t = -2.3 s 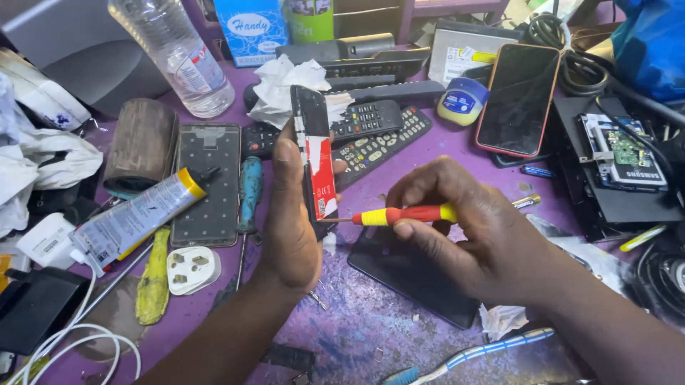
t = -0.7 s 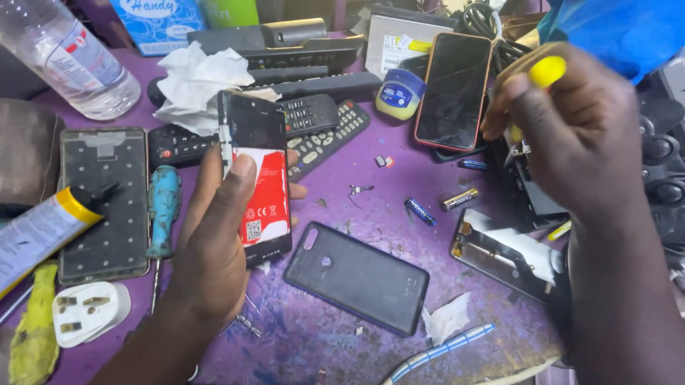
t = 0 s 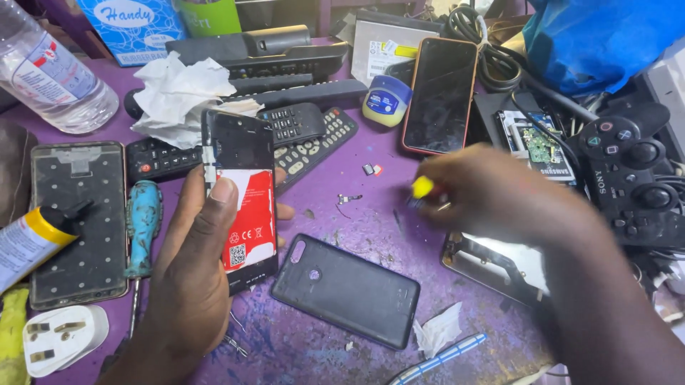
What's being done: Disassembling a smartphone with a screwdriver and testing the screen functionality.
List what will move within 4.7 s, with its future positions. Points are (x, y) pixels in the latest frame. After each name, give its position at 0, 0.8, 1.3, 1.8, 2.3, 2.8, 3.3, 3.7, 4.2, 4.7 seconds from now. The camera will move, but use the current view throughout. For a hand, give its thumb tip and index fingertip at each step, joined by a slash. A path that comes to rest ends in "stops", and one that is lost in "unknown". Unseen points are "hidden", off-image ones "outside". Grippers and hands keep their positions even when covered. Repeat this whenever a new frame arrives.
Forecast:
opened smartphone with red battery: (242, 198) (240, 200) (244, 203) (240, 201) (243, 202) (244, 200) (233, 204) (235, 197) (237, 205) (218, 248)
red and yellow screwdriver: (428, 191) (453, 195) (461, 174) (554, 107) (517, 131) (456, 126) (438, 109) (489, 83) (450, 124) (398, 124)
smartphone in orange case: (441, 96) (441, 96) (441, 96) (441, 96) (441, 96) (438, 95) (432, 69) (452, 49) (430, 60) (442, 33)
small Vaseline jar with blue lid: (386, 102) (386, 102) (386, 102) (386, 102) (386, 102) (386, 102) (386, 102) (386, 102) (386, 102) (381, 114)
blue battery: hidden hidden (440, 174) (427, 192) stops
blue battery: (424, 217) (436, 210) (451, 204) (467, 198) stops
left hand: (222, 185)/(254, 159) (219, 184)/(256, 162) (224, 186)/(256, 160) (221, 186)/(257, 164) (221, 187)/(257, 163) (227, 183)/(259, 173) (214, 190)/(251, 167) (214, 184)/(251, 159) (196, 179)/(260, 167) (131, 268)/(263, 219)
right hand: (423, 216)/(427, 213) (478, 214)/(473, 219) (479, 196)/(461, 207) (538, 126)/(492, 114) (489, 144)/(469, 158) (421, 158)/(448, 103) (436, 139)/(449, 81) (485, 92)/(473, 64) (471, 146)/(428, 81) (399, 133)/(379, 115)

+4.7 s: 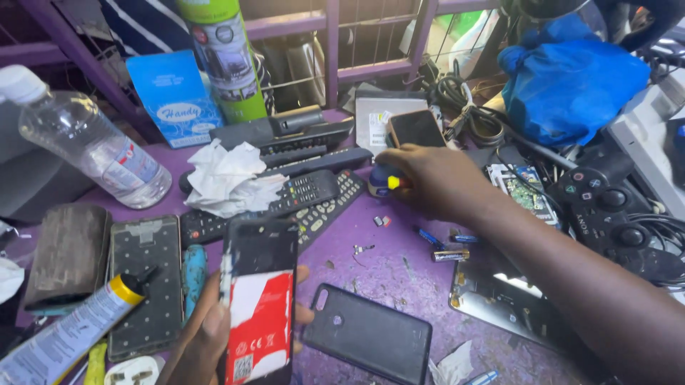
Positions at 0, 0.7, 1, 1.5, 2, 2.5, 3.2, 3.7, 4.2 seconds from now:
red and yellow screwdriver: (398, 183) (375, 220) (348, 249) (378, 211) (407, 194) (412, 167) (457, 115) (435, 107) (397, 149)
smartphone in orange case: (420, 137) (420, 137) (420, 137) (420, 137) (421, 142) (424, 123) (450, 84) (439, 75) (410, 109)
dark green smartphone: (399, 170) (399, 170) (399, 170) (399, 170) (397, 152) (417, 145) (448, 133) (441, 124) (400, 116)
small Vaseline jar with blue lid: (383, 180) (353, 213) (327, 243) stops
left hand: (204, 323)/(292, 272) (202, 320)/(256, 255) (201, 317)/(256, 253) (202, 313)/(256, 255) (211, 312)/(258, 250) (203, 316)/(259, 254) (206, 314)/(269, 259) (202, 318)/(268, 260) (198, 318)/(257, 263)
right hand: (400, 190)/(382, 176) (371, 230)/(342, 204) (350, 252)/(320, 222) (346, 232)/(355, 182) (409, 201)/(413, 146) (425, 165)/(404, 103) (461, 127)/(433, 91) (449, 112)/(425, 83) (419, 153)/(393, 116)

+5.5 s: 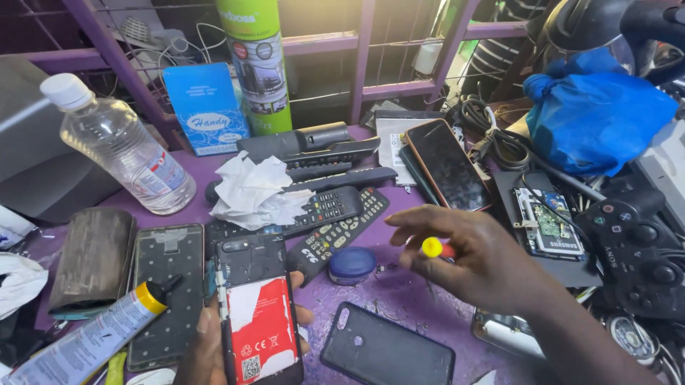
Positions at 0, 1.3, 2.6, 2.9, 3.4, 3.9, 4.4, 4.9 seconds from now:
red and yellow screwdriver: (441, 249) (457, 263) (435, 271) (435, 272) (433, 275) (433, 279) stops
left hand: (200, 320)/(288, 275) (200, 327)/(289, 278) (200, 316)/(288, 273) (200, 317)/(290, 274) (201, 321)/(269, 267) (206, 324)/(274, 269) stops
right hand: (400, 262)/(388, 225) (435, 327)/(388, 206) (401, 315)/(374, 222) (400, 313)/(373, 225) (399, 317)/(370, 230) (397, 319)/(367, 237) (396, 319)/(366, 242) (395, 317)/(367, 245)

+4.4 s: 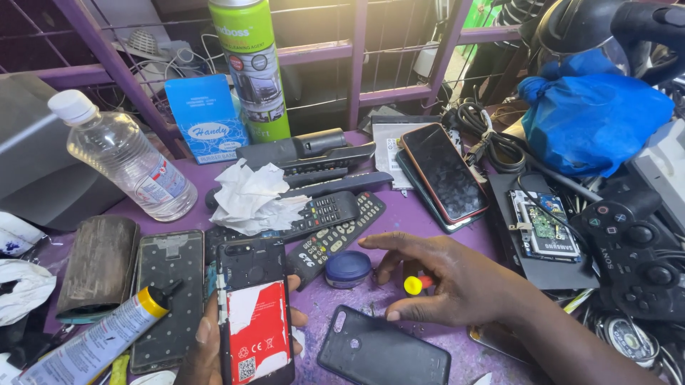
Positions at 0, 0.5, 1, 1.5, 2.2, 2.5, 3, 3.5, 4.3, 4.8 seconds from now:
opened smartphone with red battery: (256, 312) (253, 314) (253, 314) (253, 314) (191, 319) (187, 316) (177, 315) (184, 316) (205, 318) (212, 317)
red and yellow screwdriver: (422, 283) (420, 285) (420, 286) (421, 284) (420, 286) (420, 287) (420, 287) (423, 286) (434, 284) (438, 289)
left hand: (205, 327)/(270, 273) (201, 324)/(273, 276) (198, 328)/(267, 272) (198, 323)/(269, 274) (103, 349)/(197, 264) (92, 350)/(189, 265) (74, 356)/(182, 261) (85, 356)/(192, 262) (113, 347)/(218, 261) (121, 349)/(233, 263)
right hand: (388, 322)/(360, 247) (388, 320)/(361, 250) (386, 315)/(361, 253) (385, 313)/(362, 255) (384, 317)/(366, 272) (384, 316)/(365, 274) (385, 315)/(366, 274) (385, 311)/(368, 274) (392, 317)/(371, 257) (396, 322)/(371, 244)

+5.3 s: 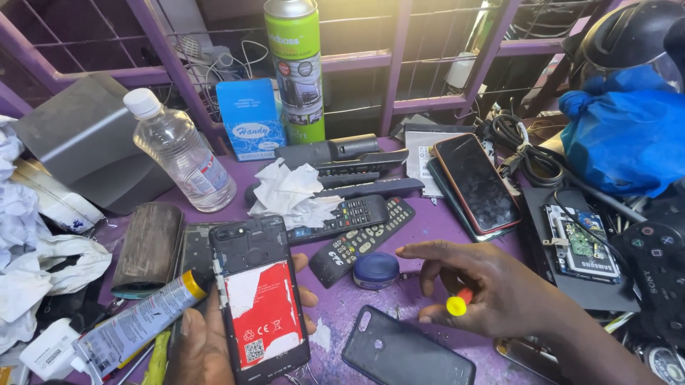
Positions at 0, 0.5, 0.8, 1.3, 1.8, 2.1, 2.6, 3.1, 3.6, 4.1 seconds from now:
red and yellow screwdriver: (463, 298) (462, 298) (471, 270) (498, 266) (496, 265) (497, 264) (482, 272) (482, 270) (511, 269) (538, 268)
left hand: (190, 319)/(272, 253) (189, 317)/(272, 253) (187, 313)/(278, 258) (195, 313)/(277, 258) (202, 306)/(272, 258) (198, 311)/(274, 259) (199, 315)/(278, 262) (197, 312)/(276, 262) (197, 310)/(279, 261) (200, 310)/(287, 260)
right hand: (420, 323)/(398, 258) (419, 320)/(398, 259) (430, 272)/(454, 173) (450, 264)/(514, 167) (442, 257)/(493, 284) (448, 263)/(456, 245) (431, 267)/(482, 287) (433, 269)/(439, 208) (463, 302)/(544, 156) (477, 292)/(589, 155)

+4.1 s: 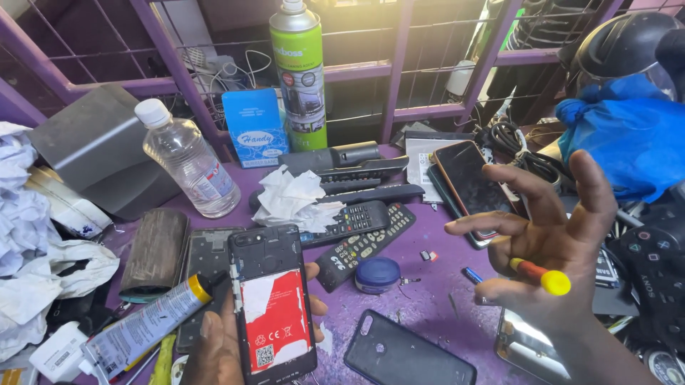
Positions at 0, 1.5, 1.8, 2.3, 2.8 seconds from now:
opened smartphone with red battery: (272, 308) (72, 380) outside (66, 381) (88, 373)
red and yellow screwdriver: (533, 272) (311, 228) (311, 217) (323, 199) (312, 204)
crumpled white tissue: (293, 201) (260, 213) (258, 201) (264, 175) (267, 190)
long black remote with red button: (308, 238) (279, 241) (270, 222) (274, 204) (284, 211)
left hand: (207, 312)/(290, 265) outside/(80, 318) outside/(77, 323) outside/(89, 324) outside/(110, 323)
right hand: (475, 296)/(578, 163) (304, 253)/(272, 185) (308, 238)/(299, 193) (322, 207)/(316, 186) (318, 201)/(297, 181)

